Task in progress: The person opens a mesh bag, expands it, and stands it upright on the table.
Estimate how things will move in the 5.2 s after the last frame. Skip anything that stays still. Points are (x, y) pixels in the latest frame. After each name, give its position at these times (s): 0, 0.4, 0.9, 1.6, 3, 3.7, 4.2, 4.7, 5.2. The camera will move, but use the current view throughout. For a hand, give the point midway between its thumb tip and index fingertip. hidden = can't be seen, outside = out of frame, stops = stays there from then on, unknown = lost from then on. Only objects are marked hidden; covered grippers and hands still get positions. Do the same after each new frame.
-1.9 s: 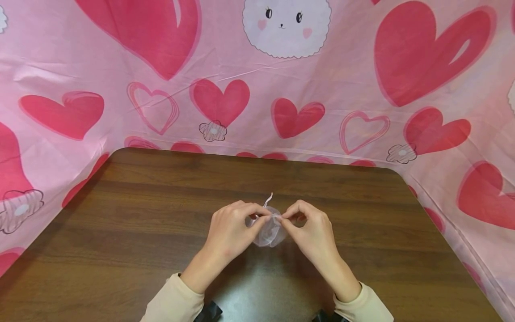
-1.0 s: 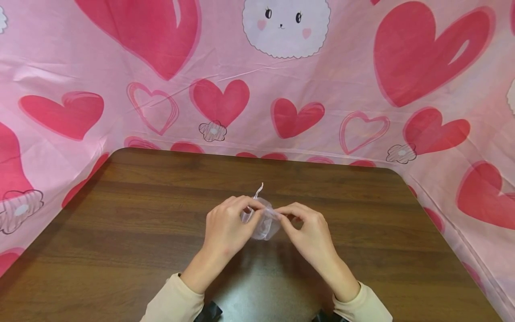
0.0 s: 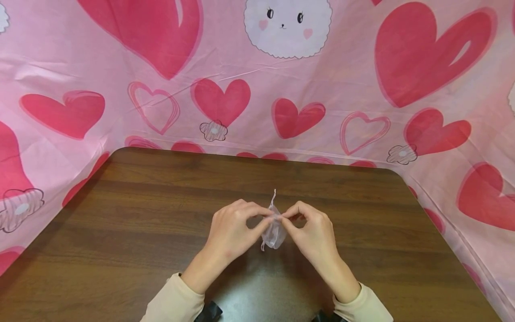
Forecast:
left hand: (274, 219) (266, 217) (264, 215) (273, 220) (266, 216) (263, 211) (259, 208) (267, 216) (265, 219)

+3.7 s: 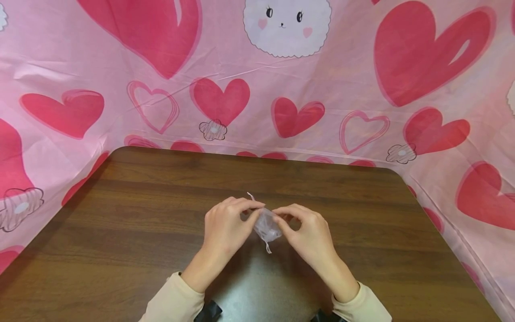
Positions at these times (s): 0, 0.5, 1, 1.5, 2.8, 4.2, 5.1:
left hand: (262, 210) (258, 208) (266, 215) (265, 218) (264, 222) (264, 221) (254, 211)

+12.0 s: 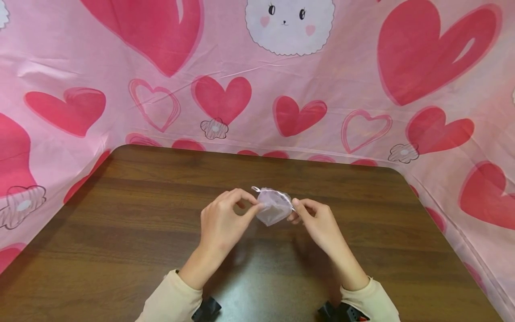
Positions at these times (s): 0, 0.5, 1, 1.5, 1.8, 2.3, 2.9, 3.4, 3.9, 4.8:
small translucent white mesh drawstring bag: (274, 207) (280, 201) (278, 206) (269, 220) (268, 224) (268, 234) (268, 239) (268, 238) (267, 241) (270, 243)
left hand: (259, 205) (261, 212) (252, 204) (252, 200) (256, 208) (258, 219) (261, 223) (261, 219) (265, 222) (257, 233)
right hand: (291, 207) (301, 200) (296, 202) (286, 212) (285, 215) (283, 222) (284, 227) (281, 221) (274, 227) (272, 229)

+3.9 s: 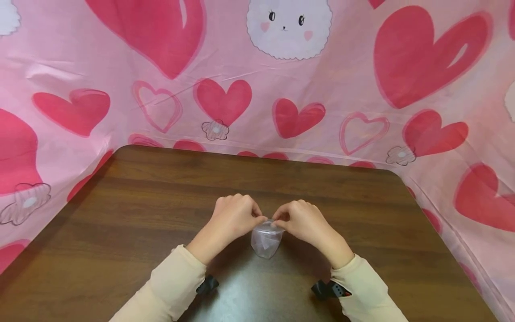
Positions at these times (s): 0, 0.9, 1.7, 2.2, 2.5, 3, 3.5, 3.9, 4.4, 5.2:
small translucent white mesh drawstring bag: (266, 240) (268, 242) (266, 240) (267, 238) (265, 242) (263, 236) (267, 233) (266, 228) (266, 225) (265, 223)
left hand: (264, 221) (256, 232) (250, 229) (257, 227) (263, 225) (257, 220) (255, 222) (256, 219) (262, 214) (262, 211)
right hand: (273, 226) (271, 228) (277, 233) (275, 229) (271, 227) (271, 233) (279, 230) (276, 224) (278, 215) (279, 211)

